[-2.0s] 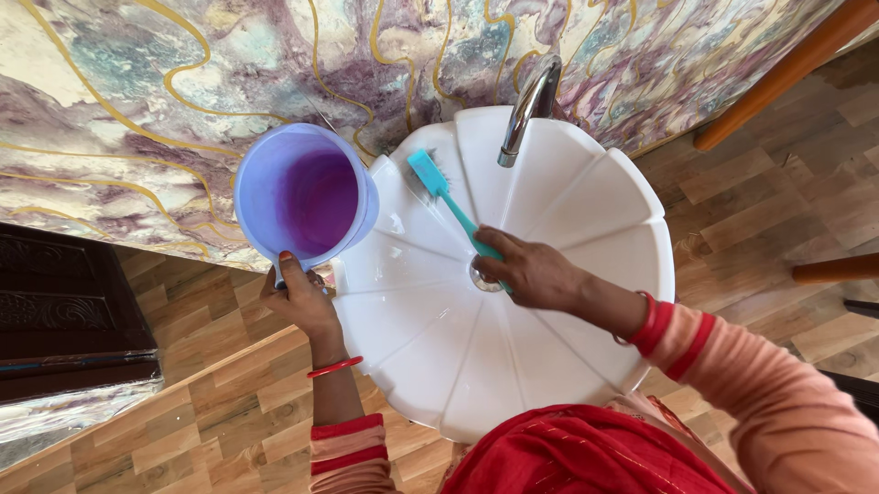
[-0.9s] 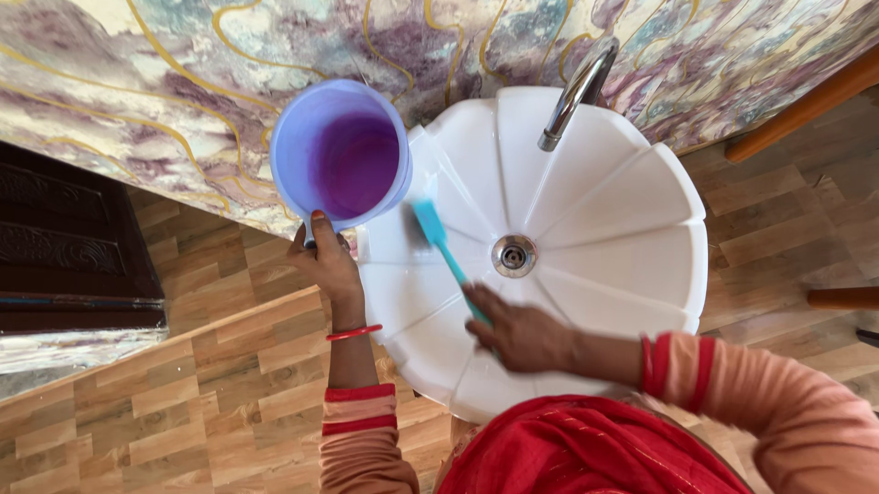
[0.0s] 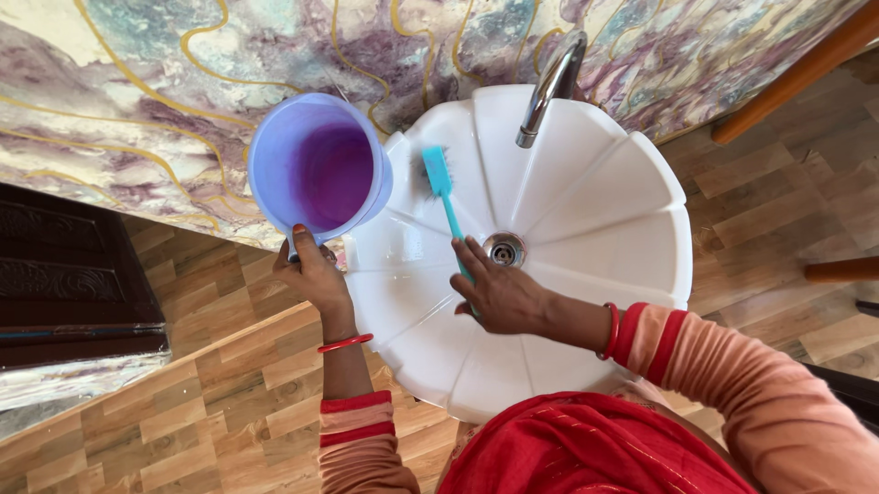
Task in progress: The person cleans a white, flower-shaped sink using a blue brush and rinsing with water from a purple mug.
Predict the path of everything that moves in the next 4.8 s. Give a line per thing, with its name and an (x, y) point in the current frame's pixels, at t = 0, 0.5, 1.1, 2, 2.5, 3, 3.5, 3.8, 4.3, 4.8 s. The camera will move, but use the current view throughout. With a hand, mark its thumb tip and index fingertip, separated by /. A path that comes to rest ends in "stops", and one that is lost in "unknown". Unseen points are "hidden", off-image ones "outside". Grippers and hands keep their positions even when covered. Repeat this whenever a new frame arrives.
purple plastic mug: (319, 167) (318, 164) (323, 165) (329, 164) (327, 171) (333, 175) (329, 180) (333, 184) (331, 185) (327, 177)
turquoise scrub brush: (452, 220) (468, 267) (440, 280) (431, 312) (491, 302) (521, 346) (538, 346) (580, 340) (600, 360) (552, 313)
left hand: (297, 223)/(318, 243) (300, 221)/(320, 237) (310, 219)/(324, 219) (316, 210)/(327, 213) (314, 215)/(332, 221) (319, 217)/(336, 230) (316, 221)/(335, 231) (318, 223)/(337, 233) (315, 222)/(333, 239) (315, 225)/(334, 240)
right hand: (457, 315)/(463, 286) (478, 352)/(481, 324) (474, 366)/(469, 338) (480, 390)/(482, 364) (531, 370)/(535, 346) (573, 392)/(571, 379) (582, 412)/(588, 388) (620, 390)/(628, 381) (655, 397)/(667, 400) (587, 365)/(602, 364)

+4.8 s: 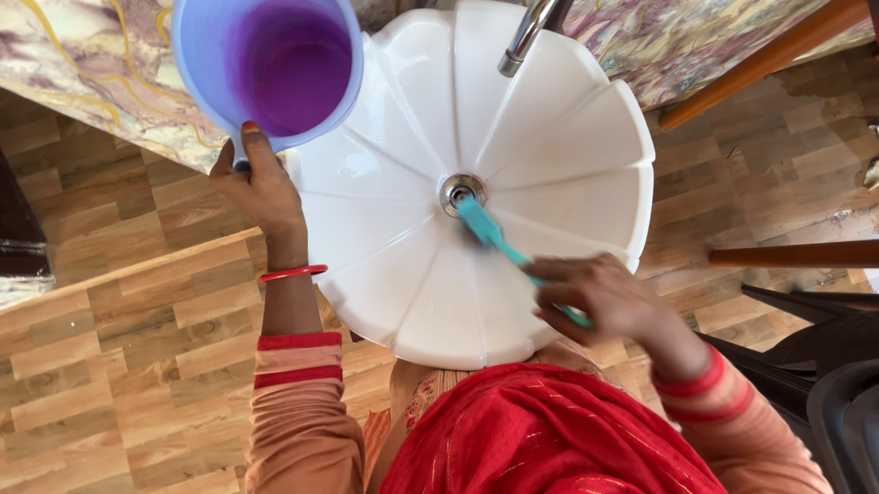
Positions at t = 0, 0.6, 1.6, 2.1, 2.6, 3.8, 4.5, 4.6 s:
purple plastic mug: (268, 63) (263, 44) stops
turquoise scrub brush: (514, 255) (522, 232) (503, 190) (533, 134) (499, 184) (483, 174) (453, 131) (451, 180)
right hand: (543, 310)/(557, 309) (546, 279)/(562, 284) (502, 246)/(506, 242) (512, 210)/(524, 205) (483, 263)/(485, 249) (468, 247)/(473, 231) (461, 219)/(464, 206) (463, 254)/(465, 242)

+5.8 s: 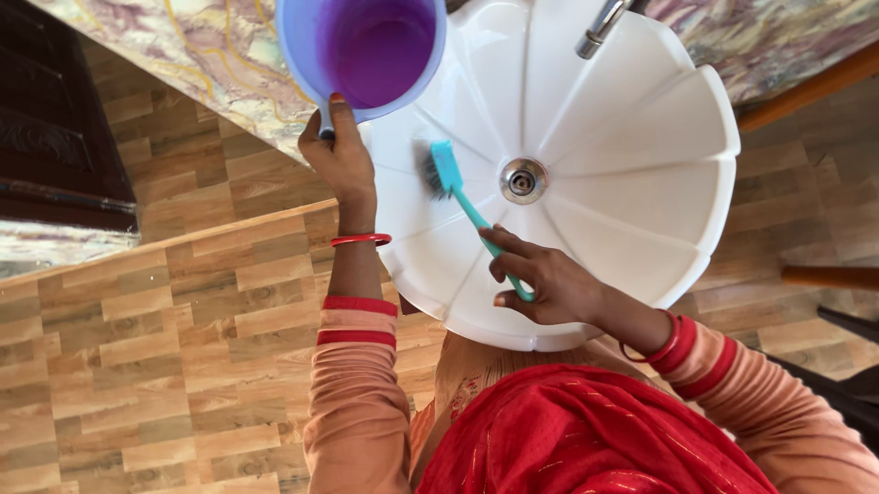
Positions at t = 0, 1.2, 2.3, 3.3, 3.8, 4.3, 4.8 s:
purple plastic mug: (361, 47) (357, 24) (360, 22) (357, 22) (356, 18) (376, 20) (541, 96)
turquoise scrub brush: (475, 217) (568, 236) (642, 262) (619, 163) (632, 171) (642, 175) (657, 206)
left hand: (337, 98)/(355, 109) (332, 95)/(350, 123) (333, 91)/(352, 126) (329, 89)/(346, 117) (325, 85)/(341, 110) (335, 73)/(339, 93) (507, 63)/(481, 98)
right hand: (502, 303)/(505, 282) (575, 283)/(590, 295) (648, 319)/(660, 325) (604, 239)/(613, 235) (606, 244)/(614, 240) (629, 241)/(634, 239) (640, 270)/(649, 267)

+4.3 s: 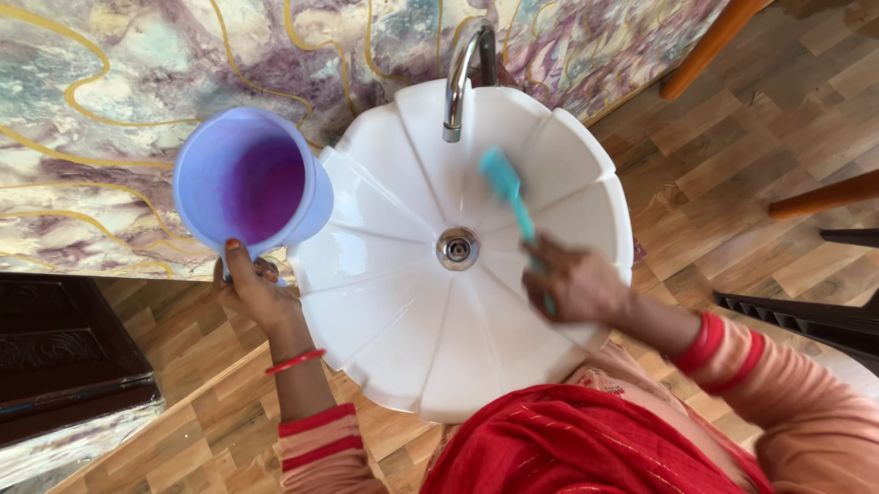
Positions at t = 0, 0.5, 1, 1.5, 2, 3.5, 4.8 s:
purple plastic mug: (253, 184) (407, 195) (510, 203) (515, 228) (491, 212) (239, 251) (261, 144)
turquoise scrub brush: (525, 224) (547, 246) (577, 217) (579, 267) (567, 210) (424, 312) (423, 269)
left hand: (231, 239)/(241, 252) (364, 184)/(358, 215) (506, 190)/(470, 211) (521, 209)/(490, 220) (521, 192)/(494, 200) (186, 287)/(190, 291) (250, 180)/(259, 185)
right hand: (538, 284)/(540, 281) (556, 308)/(562, 302) (593, 286)/(597, 280) (597, 299)/(601, 296) (589, 276)/(591, 274) (436, 391)/(439, 373) (420, 364)/(438, 336)

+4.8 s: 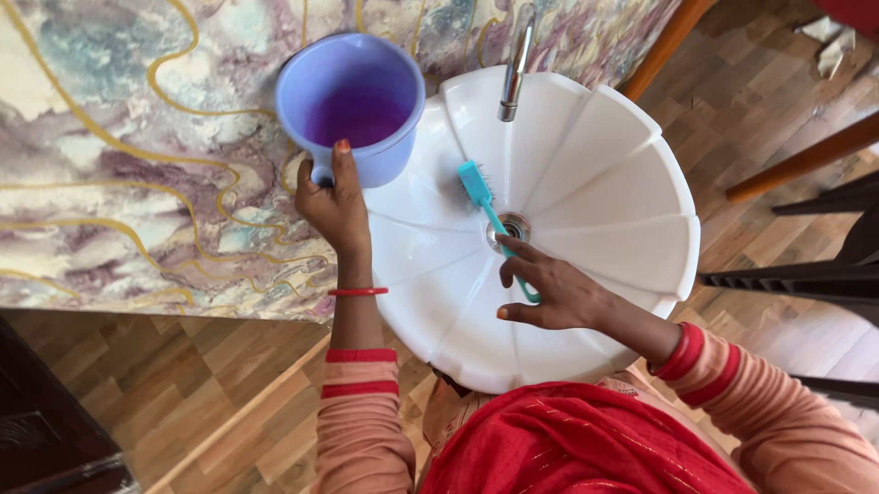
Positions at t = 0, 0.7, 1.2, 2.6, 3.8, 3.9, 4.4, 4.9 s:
purple plastic mug: (350, 110) (356, 111) (358, 116) (351, 111) (350, 110) (351, 112) (353, 132) (368, 153)
turquoise scrub brush: (496, 225) (487, 179) (488, 185) (503, 190) (553, 163) (560, 171) (593, 222) (601, 244)
right hand: (506, 315)/(515, 288) (528, 234)/(513, 191) (533, 235)/(516, 196) (548, 240)/(530, 198) (599, 210)/(578, 179) (598, 220)/(584, 185) (647, 249)/(616, 220) (656, 253)/(621, 236)

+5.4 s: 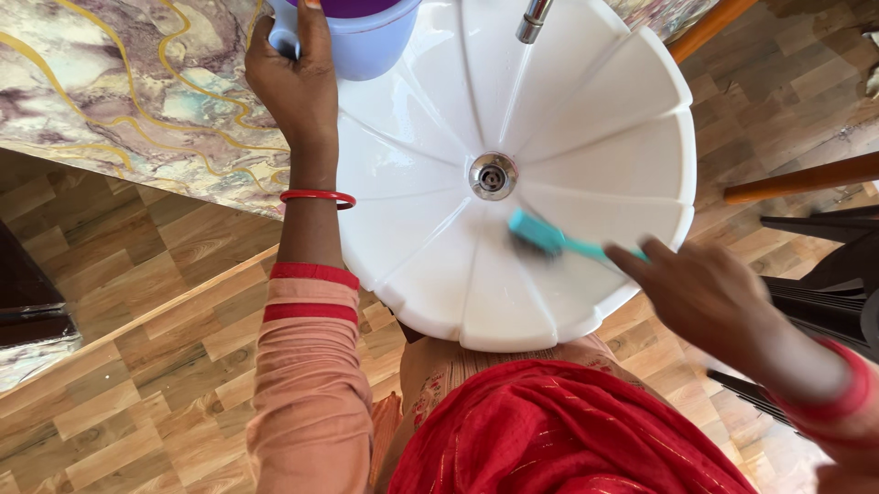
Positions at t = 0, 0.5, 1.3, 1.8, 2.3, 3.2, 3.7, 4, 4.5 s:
purple plastic mug: (350, 27) (344, 23) (330, 3) outside outside (351, 7) (340, 14) (330, 15) (336, 21)
turquoise scrub brush: (584, 248) (544, 266) (477, 199) (451, 204) (442, 215) (436, 197) (442, 191) (479, 226) (498, 231)
left hand: (310, 2)/(308, 25) outside/(306, 24) outside/(302, 18) outside/(304, 20) outside/(301, 30) outside/(284, 1) outside/(287, 10) outside/(291, 12) outside/(299, 28)
right hand: (647, 266)/(607, 237) (631, 286)/(582, 255) (542, 243)/(510, 204) (516, 247)/(483, 208) (521, 267)/(474, 220) (508, 243)/(469, 199) (528, 232)/(478, 192) (566, 268)/(514, 227) (575, 276)/(532, 235)

